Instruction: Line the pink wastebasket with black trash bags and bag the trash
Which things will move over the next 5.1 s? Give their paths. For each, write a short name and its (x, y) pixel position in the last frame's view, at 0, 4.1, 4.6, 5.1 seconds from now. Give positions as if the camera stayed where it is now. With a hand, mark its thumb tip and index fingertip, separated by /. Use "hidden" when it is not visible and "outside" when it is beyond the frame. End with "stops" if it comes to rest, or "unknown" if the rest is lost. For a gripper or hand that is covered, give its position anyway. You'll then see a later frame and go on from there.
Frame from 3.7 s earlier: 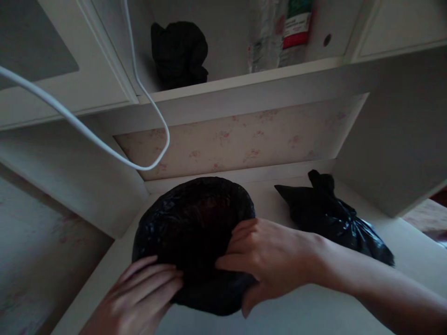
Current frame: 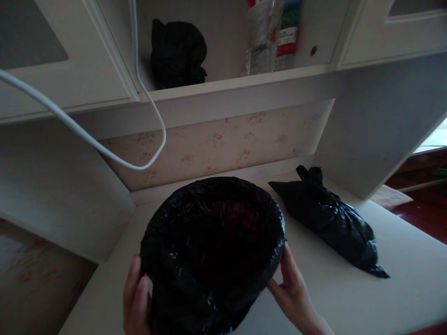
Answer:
pink plastic wastebasket: (217, 247) (247, 234) stops
empty black trash bag: (212, 253) (150, 256) (155, 247) (155, 247)
black bag filled with trash: (332, 219) hidden hidden (213, 126)

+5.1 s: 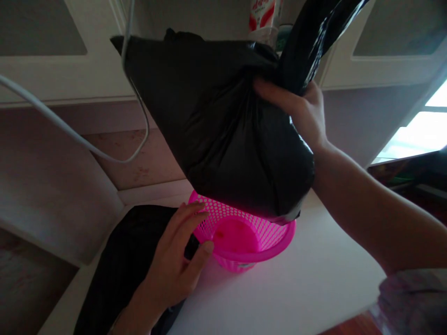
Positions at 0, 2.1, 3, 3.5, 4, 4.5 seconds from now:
black bag filled with trash: (227, 126) (246, 229) (243, 221) (248, 222) (245, 213) (238, 223)
left hand: (205, 240)/(208, 215) (251, 205)/(250, 205) (238, 203)/(238, 209) (236, 193)/(240, 197) (238, 194)/(239, 196) (227, 208)/(227, 209)

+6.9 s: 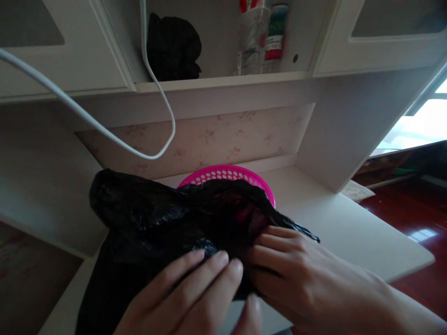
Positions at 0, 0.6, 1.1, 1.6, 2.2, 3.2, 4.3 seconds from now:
black bag filled with trash: (199, 233) (226, 230) (223, 223) (233, 230) (232, 227) (228, 229) (234, 245)
left hand: (225, 294)/(242, 271) (181, 242)/(173, 206) (180, 191)/(180, 191) (187, 196)/(187, 202) (169, 211)/(171, 200) (185, 205)/(183, 194) (184, 196)/(177, 192)
right hand: (255, 278)/(270, 295) (279, 239)/(271, 218) (275, 200)/(273, 197) (276, 186)/(279, 182) (281, 179)/(288, 180) (273, 187)/(271, 184) (270, 182)/(261, 178)

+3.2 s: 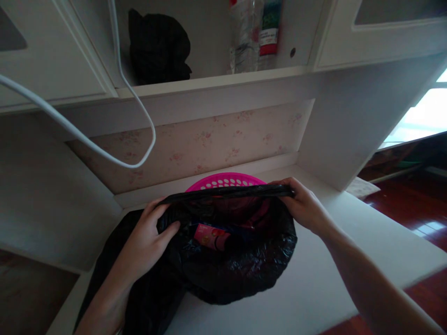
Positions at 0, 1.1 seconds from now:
black bag filled with trash: (227, 242) (234, 259)
left hand: (179, 218)/(178, 204) (179, 208)/(172, 202)
right hand: (274, 192)/(271, 188) (271, 187)/(261, 182)

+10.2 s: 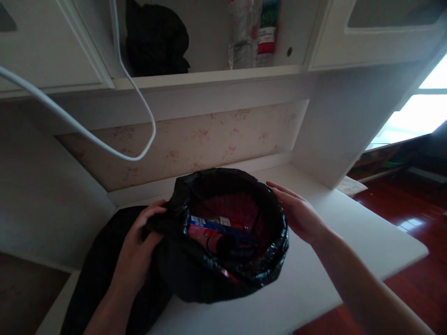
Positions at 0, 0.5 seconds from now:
black bag filled with trash: (220, 237) (215, 212)
right hand: (271, 189)/(265, 183) (250, 162)/(249, 157)

